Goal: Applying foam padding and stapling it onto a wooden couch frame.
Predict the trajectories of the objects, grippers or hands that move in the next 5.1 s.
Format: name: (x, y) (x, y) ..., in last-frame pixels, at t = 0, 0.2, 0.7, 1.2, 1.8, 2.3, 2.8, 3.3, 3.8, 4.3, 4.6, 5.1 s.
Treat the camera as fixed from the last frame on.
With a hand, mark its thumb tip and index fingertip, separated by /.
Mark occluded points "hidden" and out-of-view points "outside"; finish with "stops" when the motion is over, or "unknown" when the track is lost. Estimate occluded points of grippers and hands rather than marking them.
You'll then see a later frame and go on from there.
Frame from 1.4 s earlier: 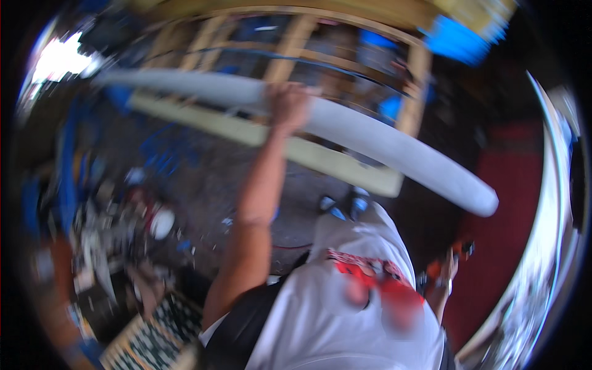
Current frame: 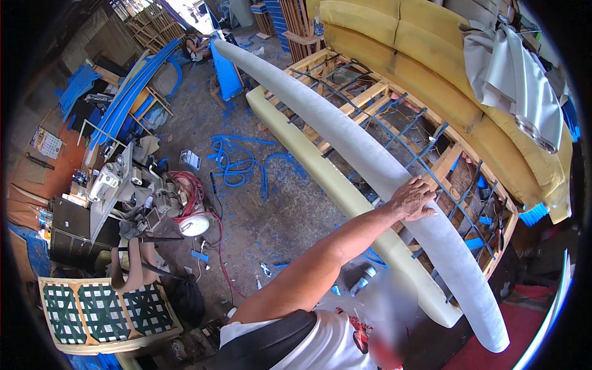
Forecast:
long grey upholstered panel: (370, 157) (367, 151) (373, 166) (357, 136) (366, 139) (347, 128) (344, 127) (338, 124) (347, 118) (353, 120) (333, 108) (310, 96)
orange pneumatic staple gun: hidden hidden (375, 299) (344, 287) (309, 271) (284, 245) (305, 165) (292, 140) (293, 127) stops
left hand: (432, 214)/(432, 193) (413, 183)/(409, 167) (342, 110)/(339, 109) (346, 96)/(344, 99) (355, 114)/(358, 103) (310, 89)/(313, 80) (304, 79)/(305, 72) (301, 78)/(304, 72) (295, 76)/(299, 73) (292, 75)/(295, 72) (297, 75)/(299, 72) (305, 84)/(310, 80)
right hand: (401, 284)/(405, 287) (390, 282)/(395, 285) (361, 289)/(367, 293) (314, 285)/(319, 294) (298, 266)/(304, 275) (270, 236)/(282, 246) (289, 166)/(305, 158) (282, 145)/(292, 135) (376, 141)/(389, 143) (435, 201)/(442, 203) (408, 167)/(415, 170) (341, 104)/(349, 106)

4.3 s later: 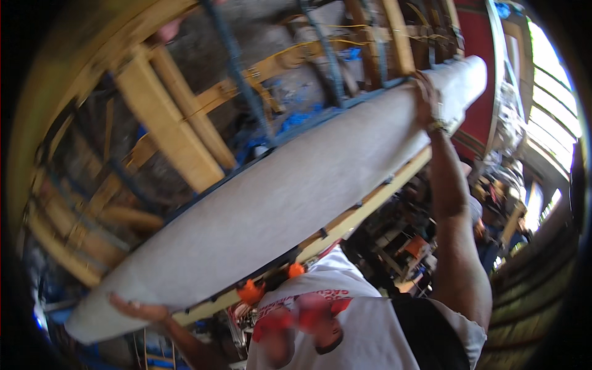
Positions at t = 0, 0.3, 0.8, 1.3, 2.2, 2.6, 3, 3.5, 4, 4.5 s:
long grey upholstered panel: (282, 199) (231, 236) (174, 266) (175, 261) (331, 156) (356, 137) (376, 131) (418, 108) (413, 101) (425, 96)
left hand: (136, 305)/(114, 294) (133, 300)/(114, 289) (145, 280)/(122, 267) (84, 297)/(79, 292) (170, 238)/(149, 225) (188, 220)/(167, 209) (369, 115)/(362, 95) (373, 122)/(359, 102) (428, 68)/(421, 64) (428, 51)/(417, 44)
right hand: (415, 87)/(413, 73) (377, 101)/(377, 86) (200, 209)/(198, 183) (206, 212)/(198, 192) (382, 105)/(380, 89) (408, 82)/(408, 73) (388, 91)/(380, 84) (456, 73)/(454, 63) (457, 73)/(460, 63) (457, 78)/(460, 66)

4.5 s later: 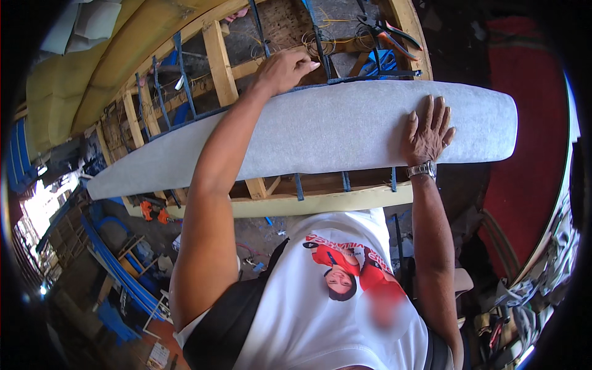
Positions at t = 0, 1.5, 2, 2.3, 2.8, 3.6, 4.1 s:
long grey upholstered panel: (291, 131) (277, 136) (263, 140) (275, 142) (289, 140) (330, 136) (346, 137)
left hand: (312, 70)/(303, 64) (330, 131)/(320, 104) (287, 165)/(283, 144) (260, 136)/(245, 118) (337, 138)/(316, 112) (329, 146)/(319, 122) (331, 130)/(301, 131)
right hand: (413, 117)/(432, 98) (335, 173)/(328, 151) (279, 101)/(274, 82) (297, 137)/(291, 110) (360, 187)/(358, 184) (362, 172)/(352, 146) (374, 165)/(362, 143)

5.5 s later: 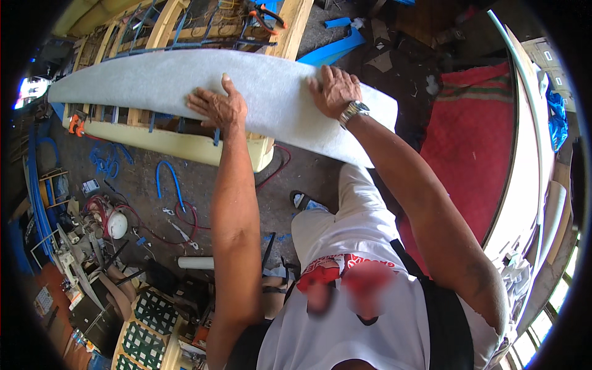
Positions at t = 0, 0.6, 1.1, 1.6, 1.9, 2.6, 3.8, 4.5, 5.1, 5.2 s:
long grey upholstered panel: (213, 83) (227, 74) (203, 81) (188, 82) (181, 79) (173, 87) (262, 99) (284, 101) (299, 109) (297, 108)
left hand: (231, 79)/(199, 87) (211, 108)/(193, 106) (215, 112)/(194, 115) (221, 110)/(198, 116) unknown
right hand: (313, 83)/(325, 71) (364, 119)/(336, 92) (274, 102)/(262, 62) (244, 107)/(218, 79) (226, 86)/(218, 59) (182, 80)/(174, 59) (296, 62)/(285, 61) (321, 52)/(320, 74) (367, 150)/(342, 124) (363, 170)/(336, 152)

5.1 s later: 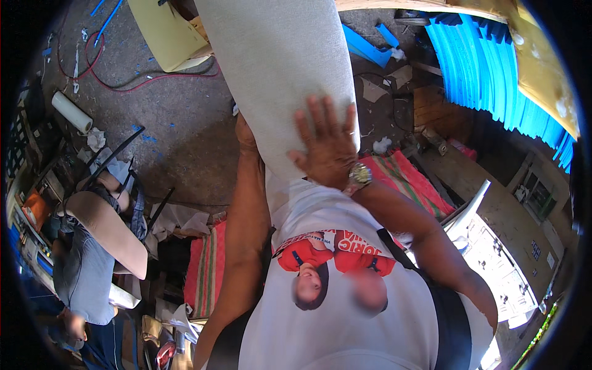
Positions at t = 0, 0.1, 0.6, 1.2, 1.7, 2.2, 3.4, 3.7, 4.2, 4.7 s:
long grey upholstered panel: (276, 46) (272, 44) outside outside outside outside outside outside outside hidden
left hand: (250, 107)/(256, 93) (249, 105)/(259, 93) (216, 71)/(242, 54) (215, 114)/(223, 105) (209, 133)/(215, 126) (222, 130)/(229, 123) (235, 104)/(224, 90) (218, 135)/(217, 136) (114, 166)/(116, 169) (103, 128)/(103, 127)
right hand: (289, 151)/(296, 107) (265, 163)/(259, 124) (314, 67)/(333, 28) outside unknown

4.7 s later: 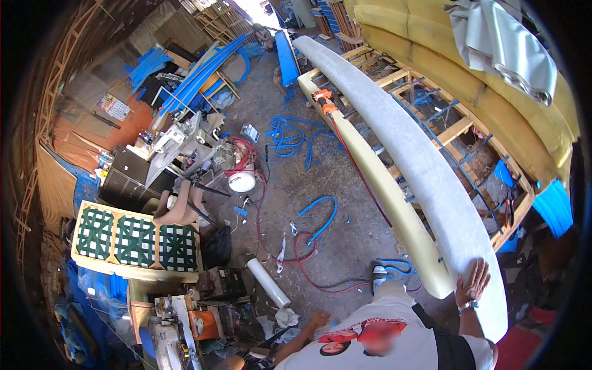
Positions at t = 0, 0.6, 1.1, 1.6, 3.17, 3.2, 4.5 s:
long grey upholstered panel: (407, 139) (415, 144) (415, 144) (415, 144) (432, 161) (432, 159) (445, 181)
orange pneumatic staple gun: (325, 101) (325, 101) (325, 101) (324, 100) (319, 197) (323, 198) (457, 275)
left hand: (331, 318)/(328, 317) (302, 255)/(300, 261) (282, 200)/(280, 205) (282, 154)/(279, 157) (336, 74)/(332, 76) (338, 77)/(333, 75) (414, 145)/(438, 139)
right hand: (462, 278)/(479, 260) (353, 216)/(359, 208) (352, 198)/(360, 197) (318, 119)/(326, 112) (308, 194)/(306, 205) (312, 196)/(312, 207) (443, 267)/(449, 277)

